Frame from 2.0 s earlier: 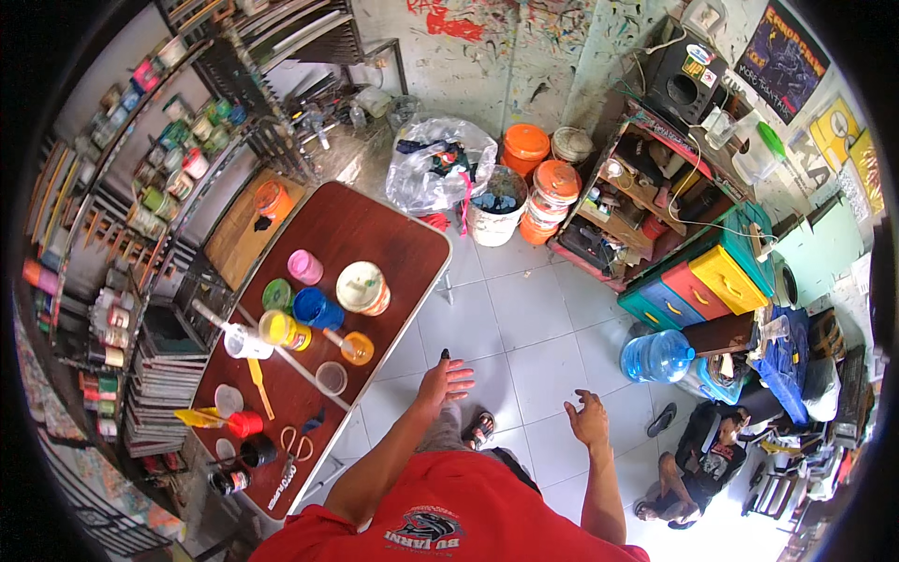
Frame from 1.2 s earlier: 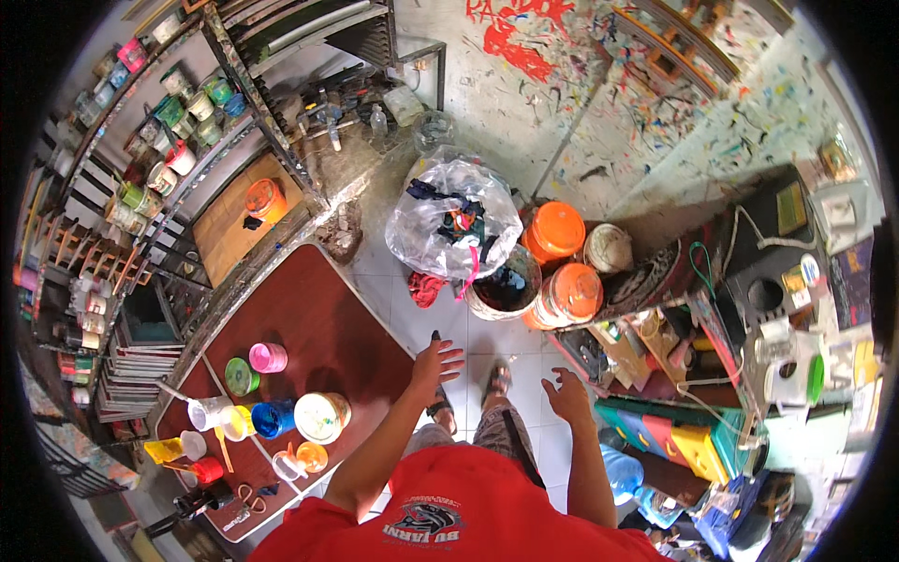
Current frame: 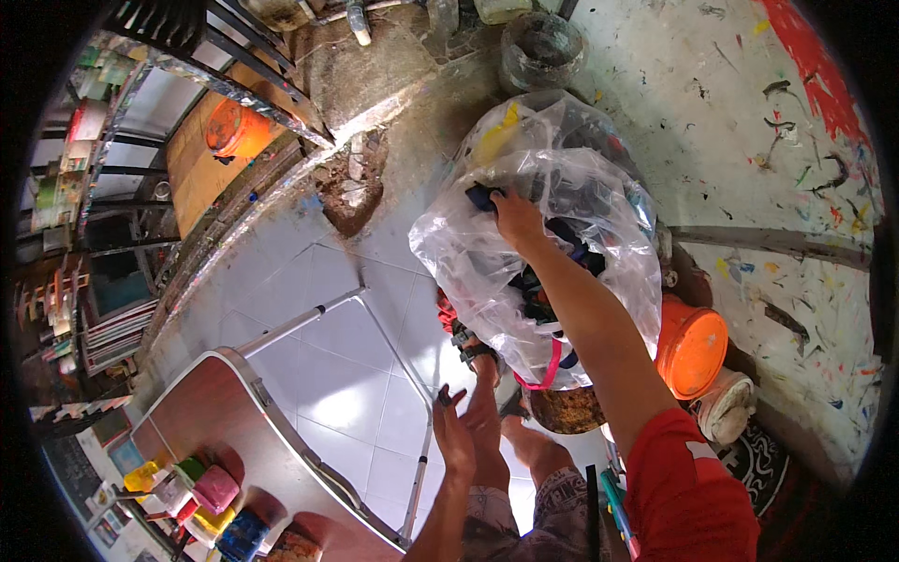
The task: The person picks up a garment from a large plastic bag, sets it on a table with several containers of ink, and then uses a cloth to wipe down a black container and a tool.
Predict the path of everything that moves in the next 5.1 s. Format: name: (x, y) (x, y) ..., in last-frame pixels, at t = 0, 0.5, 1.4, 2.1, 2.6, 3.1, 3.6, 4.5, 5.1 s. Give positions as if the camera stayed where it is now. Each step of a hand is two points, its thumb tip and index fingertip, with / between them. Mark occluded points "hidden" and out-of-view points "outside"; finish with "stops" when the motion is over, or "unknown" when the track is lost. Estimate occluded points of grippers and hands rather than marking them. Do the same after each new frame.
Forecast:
large clear plastic bag of fabric scraps: (537, 242) (539, 246) (604, 216) (602, 218) (603, 216) (626, 225) (617, 229) (629, 233) (654, 244)
dark navy fabric scrap: (489, 200) (573, 262) hidden hidden hidden hidden hidden hidden hidden
left hand: (447, 399)/(443, 386) (450, 236)/(465, 237) outside/(686, 38) (684, 30)/(703, 64) (658, 50)/(678, 67) (711, 48)/(709, 43) (732, 64)/(718, 43) (731, 69)/(742, 115) (765, 59)/(726, 71)
right hand: (495, 215)/(495, 192) (577, 299)/(587, 267) (576, 225)/(578, 204) (584, 222)/(591, 207) (533, 222)/(532, 212) (596, 226)/(602, 212) (580, 209)/(603, 188) (553, 237)/(570, 202) (555, 310)/(554, 307)

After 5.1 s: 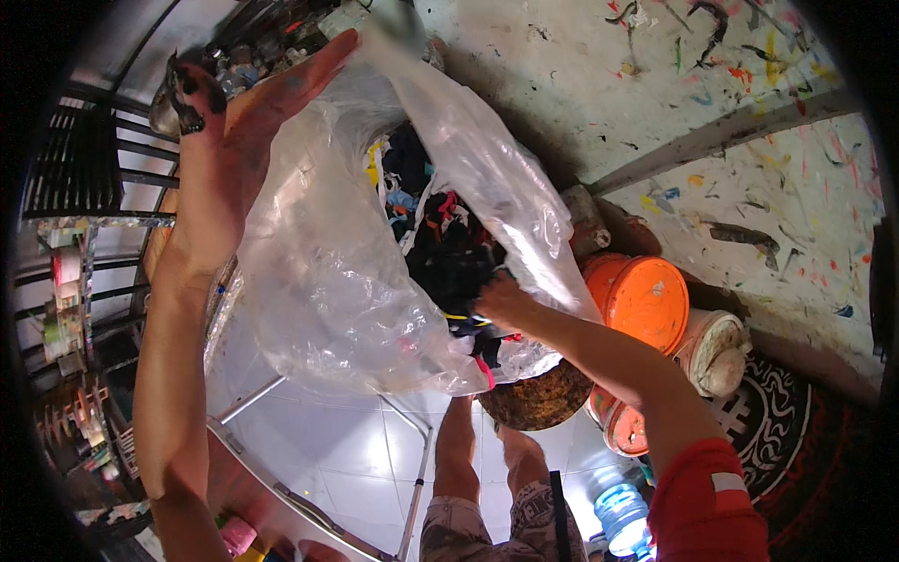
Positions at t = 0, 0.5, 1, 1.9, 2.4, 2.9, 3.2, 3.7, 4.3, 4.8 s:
large clear plastic bag of fabric scraps: (414, 239) (442, 228) (453, 236) (474, 242) (437, 256) (409, 260) (415, 267) (427, 272) (436, 269) (425, 274)
bunch of green, white and grey rags: hidden hidden hidden hidden hidden (437, 244) (499, 236) (516, 258) (509, 271) (512, 309)
left hand: (198, 93)/(347, 37) (303, 83)/(424, 60) (346, 44)/(448, 60) (434, 306)/(375, 306) (337, 305)/(291, 285) (319, 294)/(268, 256) (318, 294)/(270, 262) (335, 288)/(282, 255) (351, 295)/(294, 258) (352, 301)/(296, 268)
right hand: (491, 310)/(490, 307) (539, 273)/(544, 255) (499, 306)/(501, 271) (435, 327)/(429, 298) (414, 299)/(403, 280) (436, 273)/(426, 258) (508, 255)/(512, 227) (540, 256)/(553, 237) (528, 276)/(530, 261) (487, 289)/(498, 273)

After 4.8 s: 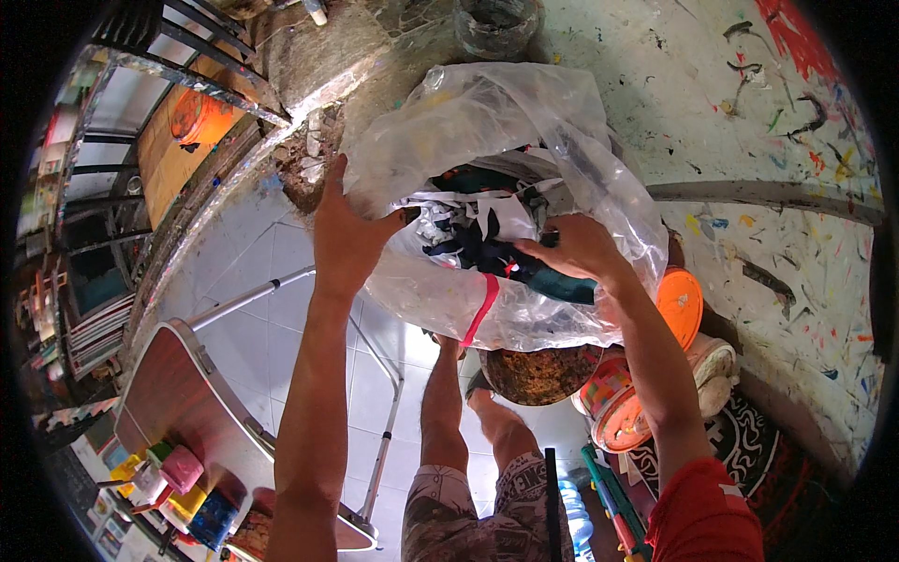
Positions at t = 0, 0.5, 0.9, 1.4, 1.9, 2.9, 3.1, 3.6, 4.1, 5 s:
large clear plastic bag of fabric scraps: (503, 208) (502, 212) (516, 222) (501, 217) (495, 198) (479, 203) (480, 202) (478, 178) (477, 175) (502, 191)
bunch of green, white and grey rags: (555, 274) (564, 254) (606, 285) (719, 254) (546, 272) (543, 253) (649, 268) (546, 268) (443, 199) (622, 299)
long dark green fabric strip: hidden hidden hidden (597, 243) hidden hidden (565, 267) hidden hidden hidden
left hand: (411, 213)/(346, 159) (402, 226)/(338, 171) (433, 260)/(367, 201) (401, 231)/(340, 187) (271, 174)/(311, 140) (211, 220)/(291, 164) (220, 213)/(294, 163) (213, 182)/(304, 122) (210, 187)/(296, 129) (296, 190)/(325, 146)
right hand: (538, 246)/(548, 234) (573, 274)/(568, 266) (615, 273)/(625, 259) (748, 229)/(731, 212) (520, 236)/(542, 229) (532, 229)/(537, 222) (661, 235)/(659, 235) (534, 231)/(543, 225) (439, 181)/(439, 166) (640, 276)/(638, 251)

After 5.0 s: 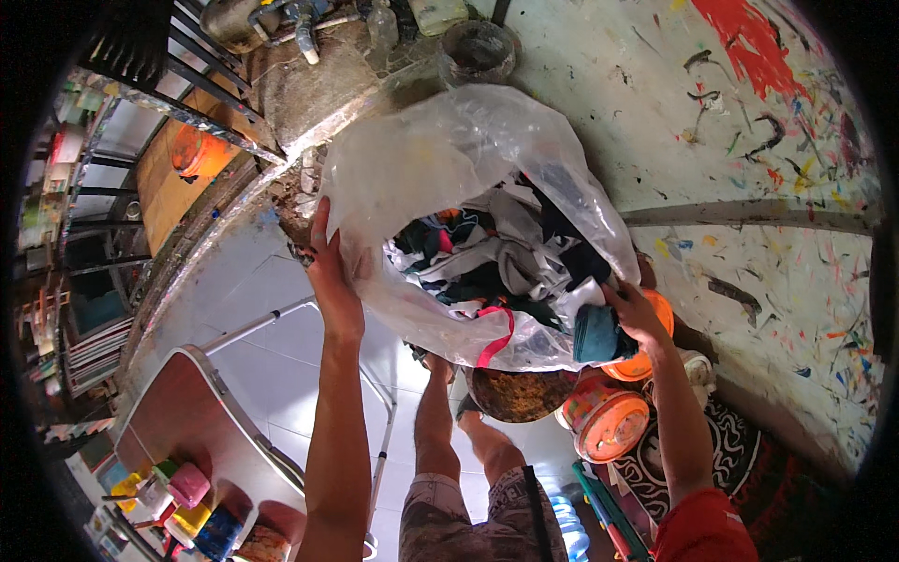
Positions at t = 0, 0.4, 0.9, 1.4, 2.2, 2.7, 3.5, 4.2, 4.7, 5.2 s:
large clear plastic bag of fabric scraps: (478, 228) (474, 232) (488, 246) (470, 282) stops
bunch of green, white and grey rags: (590, 320) (578, 329) (556, 276) (596, 332) hidden hidden (228, 514) stops
long dark green fabric strip: hidden hidden hidden hidden hidden hidden (345, 464) outside (562, 522) hidden
left hand: (302, 247)/(321, 204) (357, 239)/(344, 201) (350, 246)/(355, 208) (444, 440)/(371, 399) outside outside outside outside outside outside/(263, 554)
right hand: (604, 299)/(601, 277) (569, 305)/(589, 279) (549, 252)/(560, 239) (617, 338)/(634, 314) unknown

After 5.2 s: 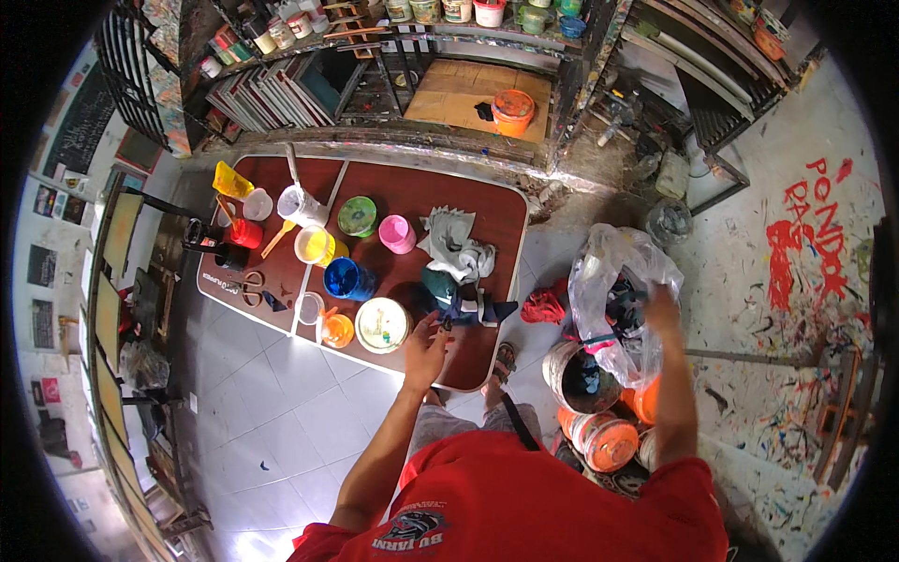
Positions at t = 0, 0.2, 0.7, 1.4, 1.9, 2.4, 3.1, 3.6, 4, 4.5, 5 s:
grey rag: (472, 259) (472, 259) (456, 250) (492, 258) (460, 341) (434, 285) (490, 325) (460, 376) (426, 417) (389, 448) (303, 412)
left hand: (454, 325)/(447, 310) (447, 325)/(436, 309) (444, 365)/(430, 348) (436, 318)/(433, 303) (440, 300)/(440, 290) (414, 291)/(437, 282) (464, 304)/(499, 294) (447, 340)/(459, 342) (410, 375)/(445, 384) (365, 405)/(396, 423) (293, 382)/(323, 385)
right hand: (654, 313)/(664, 290) (536, 283)/(540, 277) (450, 252)/(458, 248) (513, 235)/(509, 236) (529, 228)/(500, 253) (472, 265)/(479, 258) (526, 287)/(524, 281) (489, 375)/(472, 361) (423, 430)/(432, 419) (390, 447)/(397, 439) (305, 420)/(299, 407)

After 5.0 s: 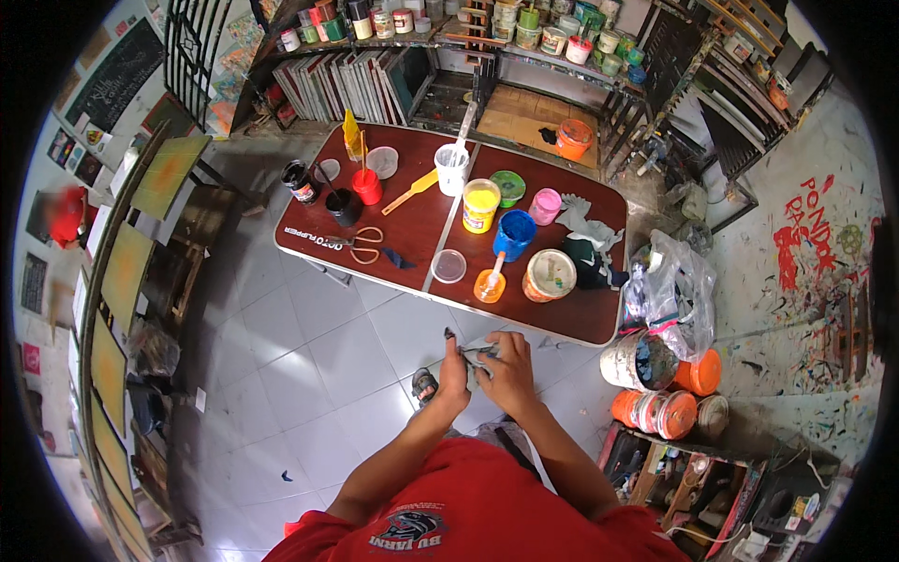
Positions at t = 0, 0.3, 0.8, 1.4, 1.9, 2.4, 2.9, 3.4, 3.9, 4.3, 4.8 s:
grey rag: (479, 360) (422, 354) (379, 378) (515, 312) (491, 314) (461, 324) (449, 317) (463, 308) (454, 307) (433, 323) (429, 336)
orange spray bottle: (489, 284) (489, 284) (485, 292) (550, 399) (534, 404) (505, 405) (504, 396) (511, 382) (502, 377) (489, 360) (490, 318)
left hand: (448, 335)/(480, 339) (398, 329)/(426, 340) (358, 358)/(379, 361) (505, 297)/(523, 295) (492, 318)/(495, 300) (452, 304)/(465, 306) (449, 310)/(453, 304) (467, 310)/(471, 296) (451, 307)/(459, 295) (432, 316)/(434, 316) (400, 304)/(422, 329)
right hand: (486, 366)/(485, 349) (483, 306)/(510, 284) (484, 284)/(492, 268) (536, 364)/(535, 358) (517, 359)/(520, 364) (473, 367)/(482, 365) (470, 363)/(481, 357) (480, 353)/(487, 338) (466, 350)/(471, 338) (465, 347)/(461, 328) (480, 301)/(487, 281)

